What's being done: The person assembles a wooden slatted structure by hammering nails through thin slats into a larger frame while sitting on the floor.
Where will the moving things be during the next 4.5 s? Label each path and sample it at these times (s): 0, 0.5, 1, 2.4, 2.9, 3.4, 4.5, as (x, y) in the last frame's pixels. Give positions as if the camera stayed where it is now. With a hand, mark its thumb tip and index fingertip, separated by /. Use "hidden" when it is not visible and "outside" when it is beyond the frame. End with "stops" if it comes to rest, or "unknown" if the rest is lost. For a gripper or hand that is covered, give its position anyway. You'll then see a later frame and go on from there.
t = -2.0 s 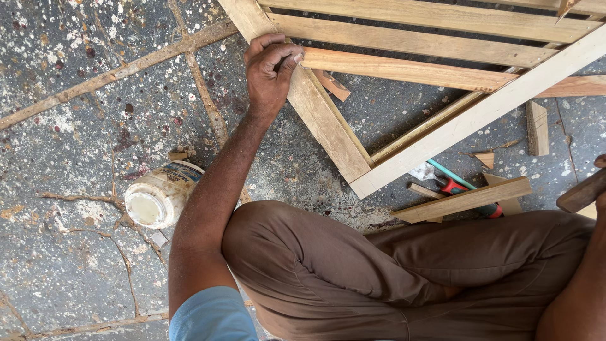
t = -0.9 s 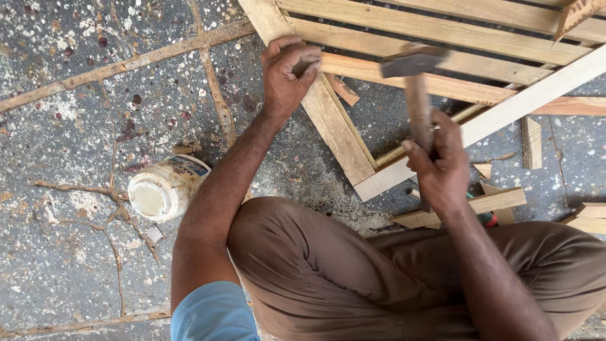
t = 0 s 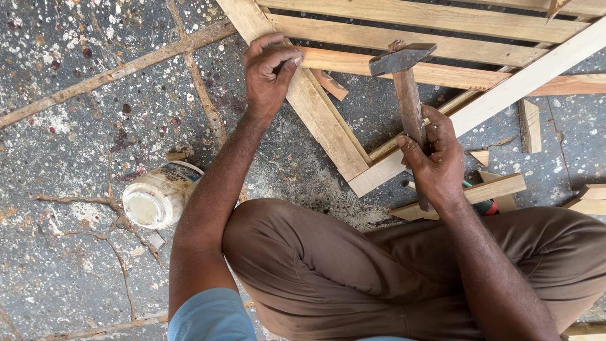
hammer with wooden handle: (407, 98) (401, 101) (383, 95) (341, 60) (358, 52) (365, 80) (320, 60)
left hand: (301, 61)/(300, 54) (303, 57)/(302, 52) (305, 59)/(303, 55) (305, 59)/(297, 34) (306, 61)/(297, 34) (279, 105)/(290, 41) (279, 86)/(294, 35)
right hand: (402, 140)/(422, 109) (397, 143)/(415, 112) (385, 139)/(401, 107) (345, 112)/(351, 86) (360, 107)/(375, 74) (368, 125)/(384, 94) (340, 99)/(343, 68)

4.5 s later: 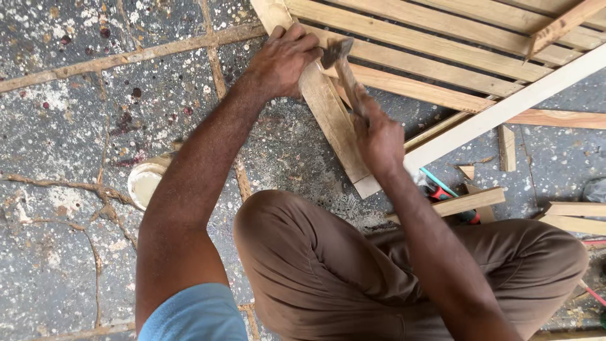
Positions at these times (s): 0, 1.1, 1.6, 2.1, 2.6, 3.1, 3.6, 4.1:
hammer with wooden handle: (347, 78) (364, 73) (344, 86) (358, 70) (343, 79) (367, 74) (346, 72) (363, 62)
left hand: (295, 97)/(317, 53) (299, 101)/(315, 59) (303, 97)/(318, 55) (299, 87)/(316, 52) (305, 98)/(318, 55) (303, 97)/(319, 53) (314, 86)/(319, 55) (314, 89)/(319, 46)

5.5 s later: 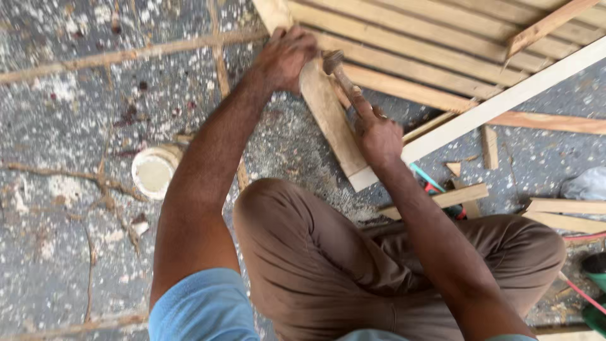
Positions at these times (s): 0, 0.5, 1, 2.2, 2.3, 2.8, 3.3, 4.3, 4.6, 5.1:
hammer with wooden handle: (345, 81) (360, 79) (450, 147) (535, 171) (538, 170) (536, 171) (533, 171) (498, 140) (495, 138) (493, 137)
clear plastic bag of nails: (584, 185) (584, 185) (584, 185) (584, 185) (584, 185) (584, 185) (584, 185) (590, 198) (564, 190) (581, 176)
left hand: (305, 93)/(315, 54) (309, 77)/(313, 57) (296, 107)/(310, 61) (426, 126)/(455, 116) (435, 128)/(460, 117) (436, 126)/(448, 115) (447, 125)/(469, 117) (576, 195)/(589, 188) (546, 190)/(555, 182) (573, 173)/(571, 172)
right hand: (359, 112)/(359, 86) (371, 120)/(375, 96) (440, 183)/(460, 160) (517, 191)/(540, 176) (517, 191)/(539, 175) (518, 190)/(537, 173) (517, 194)/(533, 177) (469, 173)/(466, 160) (466, 170)/(461, 158) (464, 171)/(458, 159)

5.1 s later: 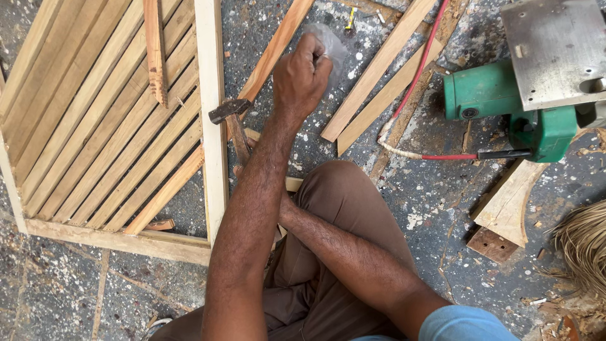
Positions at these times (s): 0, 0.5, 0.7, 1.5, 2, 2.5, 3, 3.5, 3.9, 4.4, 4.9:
hammer with wooden handle: (237, 133) (239, 137) (238, 137) (242, 139) (244, 138) (243, 139) (235, 135) (229, 159) (219, 166) (211, 176) (211, 179)
clear plastic bag of nails: (328, 47) (330, 73) (331, 69) (330, 77) (332, 70) (311, 68) stops
left hand: (321, 55)/(319, 55) (321, 62)/(325, 65) (323, 57)/(320, 60) (313, 78)/(321, 74) (317, 74)/(324, 72) (312, 70)/(311, 69) (288, 97)/(289, 97) (179, 141)/(167, 127) (109, 238)/(101, 239) (142, 217)/(139, 220) (142, 218)/(139, 219)
right hand: (238, 189)/(242, 173) (239, 191)/(243, 175) (239, 191)/(243, 176) (241, 192)/(243, 179) (244, 193)/(245, 180) (250, 186)/(253, 174) (255, 182)/(259, 170) (238, 185)/(235, 158) (229, 193)/(230, 160) (225, 206)/(223, 175) (225, 208)/(221, 179)

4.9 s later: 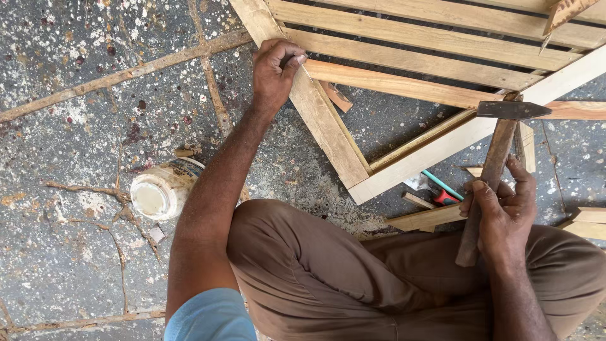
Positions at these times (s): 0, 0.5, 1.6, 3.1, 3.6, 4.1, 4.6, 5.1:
hammer with wooden handle: (499, 150) (467, 148) (337, 56) (337, 33) (323, 52) (334, 28) (325, 47) (334, 37)
left hand: (304, 57)/(303, 56) (306, 57)/(304, 55) (304, 54)/(296, 36) (276, 37)/(257, 27) (286, 37)/(284, 38) (288, 33)/(288, 34) (289, 32)/(287, 33) (291, 36)/(292, 38)
right hand: (480, 185)/(505, 159) (451, 186)/(478, 155) (353, 99)/(358, 68) (353, 78)/(361, 40) (349, 89)/(342, 58) (354, 71)/(349, 51) (345, 79)/(342, 45) (352, 77)/(350, 69)

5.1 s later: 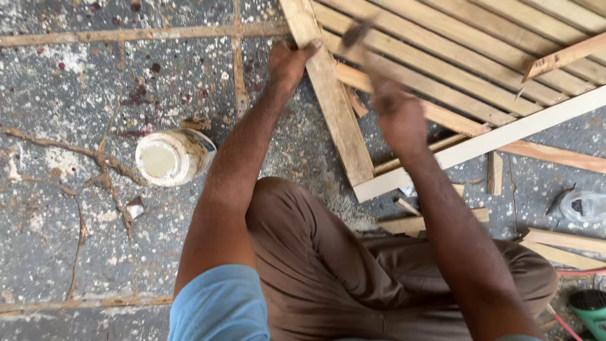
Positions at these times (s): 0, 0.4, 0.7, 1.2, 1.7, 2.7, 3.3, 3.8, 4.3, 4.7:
hammer with wooden handle: (369, 63) (357, 73) (354, 78) (374, 55) (365, 76) (363, 65) (361, 70) (381, 51) (369, 72) (385, 54)
left hand: (315, 51)/(311, 52) (317, 50)/(311, 47) (316, 51)/(311, 52) (320, 46)/(316, 46) (320, 46)/(316, 42) (322, 43)/(315, 43) (322, 42)/(318, 41) (326, 38)/(319, 35) stops
right hand: (374, 99)/(374, 92) (370, 104)/(371, 76) (368, 109)/(368, 84) (377, 101)/(387, 75) (371, 112)/(376, 82) (374, 103)/(377, 76) (370, 103)/(377, 76) (381, 93)/(381, 91) (377, 99)/(380, 76) (389, 101)/(399, 79)

